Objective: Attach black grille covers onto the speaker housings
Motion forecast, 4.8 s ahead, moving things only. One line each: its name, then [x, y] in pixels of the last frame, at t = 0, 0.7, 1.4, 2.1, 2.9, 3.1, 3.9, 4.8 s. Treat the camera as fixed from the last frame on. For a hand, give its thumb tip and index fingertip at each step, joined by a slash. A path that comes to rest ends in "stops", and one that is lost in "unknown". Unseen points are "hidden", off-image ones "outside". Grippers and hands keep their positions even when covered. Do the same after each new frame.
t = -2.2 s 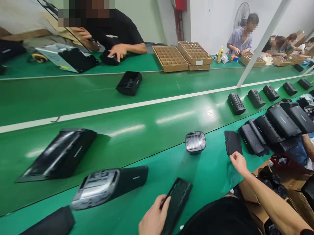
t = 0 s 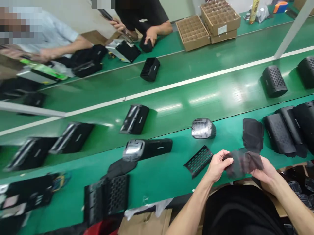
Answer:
black perforated grille cover: [199, 161] [197, 161] [199, 172] [202, 185] [203, 189] [202, 189] [201, 185] [199, 182]
black mesh cloth sheet: [244, 162] [202, 165] [202, 171] [206, 181] [207, 186] [206, 185] [205, 182] [205, 179]
left hand: [235, 160]/[232, 157] [195, 169]/[195, 168] [181, 172]/[186, 171] [184, 181]/[185, 173] [184, 185]/[186, 176] [183, 184]/[185, 176] [183, 181]/[184, 173] [177, 180]/[184, 169]
right hand: [250, 151]/[248, 156] [210, 154]/[216, 157] [207, 155]/[213, 154] [218, 171]/[222, 167] [220, 176]/[222, 169] [219, 177]/[221, 169] [217, 174]/[221, 168] [220, 166]/[221, 161]

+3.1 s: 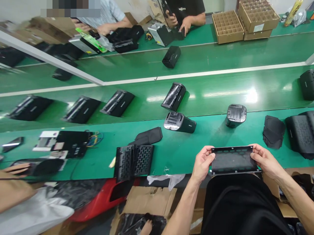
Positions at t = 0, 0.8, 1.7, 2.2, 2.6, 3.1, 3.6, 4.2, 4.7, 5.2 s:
black perforated grille cover: [234, 160] [233, 156] [233, 153] [231, 149] [231, 150] [222, 147] [205, 148] [209, 149] [220, 143] [230, 139]
black mesh cloth sheet: [234, 160] [233, 157] [233, 154] [231, 150] [231, 151] [222, 148] [206, 148] [210, 149] [224, 141] hidden
black speaker housing: [236, 116] [236, 116] [236, 116] [236, 116] [236, 116] [236, 116] [234, 117] [253, 142] [237, 135] [234, 133]
left hand: [216, 154]/[214, 150] [216, 151]/[214, 147] [213, 149]/[214, 144] [211, 146]/[212, 142] [211, 146]/[212, 142] [192, 148]/[211, 139] [185, 145]/[212, 139] [192, 141]/[215, 137] [208, 130]/[235, 117] [213, 123]/[241, 110]
right hand: [249, 154]/[248, 150] [247, 151]/[248, 149] [250, 144]/[248, 143] [247, 144]/[246, 143] [248, 144]/[246, 143] [242, 143]/[239, 144] [232, 128]/[239, 115] [253, 128]/[251, 116] [226, 125]/[236, 97] [224, 122]/[237, 96]

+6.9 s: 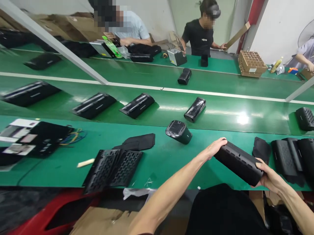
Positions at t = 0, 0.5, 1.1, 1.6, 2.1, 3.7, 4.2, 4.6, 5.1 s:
black perforated grille cover: [240, 157] [239, 164] [230, 180] [236, 181] [235, 172] hidden hidden hidden [265, 112]
black speaker housing: [238, 163] [238, 162] [230, 171] [236, 174] [235, 169] hidden hidden hidden [264, 113]
black perforated grille cover: [127, 168] [127, 168] [127, 168] [127, 168] [127, 168] [125, 169] [123, 170] [135, 172] [202, 154]
left hand: [229, 142]/[228, 141] [222, 150]/[222, 148] [234, 170]/[227, 164] [221, 175]/[216, 168] [221, 164]/[217, 166] [133, 174]/[135, 173] [122, 176]/[125, 174] [131, 184]/[125, 181] [201, 164]/[200, 164]
right hand: [255, 163]/[252, 160] [251, 167]/[243, 171] [242, 158]/[237, 149] [247, 172]/[245, 167] [243, 165]/[243, 169] unknown

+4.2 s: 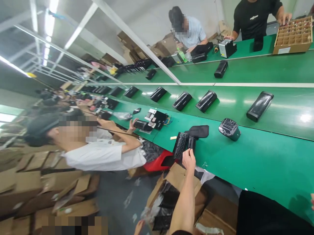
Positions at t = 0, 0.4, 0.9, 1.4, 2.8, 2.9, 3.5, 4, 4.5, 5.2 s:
black perforated grille cover: [191, 146] [198, 150] [253, 152] [275, 160] [277, 160] [277, 160] [277, 160] [277, 160] [270, 166] [289, 172]
black mesh cloth sheet: hidden hidden outside outside outside outside outside [287, 171] [270, 168] [288, 173]
left hand: [191, 150]/[192, 149] [196, 157]/[193, 154] [249, 162]/[248, 161] [273, 170]/[273, 170] outside outside outside/[310, 178] [283, 172]/[274, 172] [257, 166]/[254, 160] [269, 159]/[265, 161]

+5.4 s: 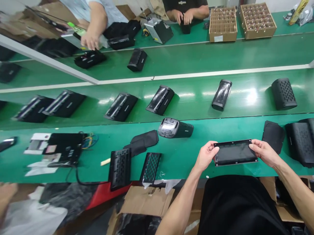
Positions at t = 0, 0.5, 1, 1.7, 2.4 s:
right hand: [249, 145]/[251, 147] [254, 148]/[253, 147] [251, 148]/[252, 147] [249, 151]/[250, 149] [248, 151]/[249, 150]

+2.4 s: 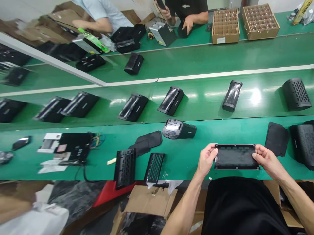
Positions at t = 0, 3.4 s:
black perforated grille cover: [236, 157] [221, 159]
black mesh cloth sheet: [236, 157] [222, 158]
black speaker housing: [232, 95] [268, 171]
left hand: [218, 148]/[219, 147] [202, 146]/[229, 145]
right hand: [251, 153]/[253, 152] [294, 166]/[287, 138]

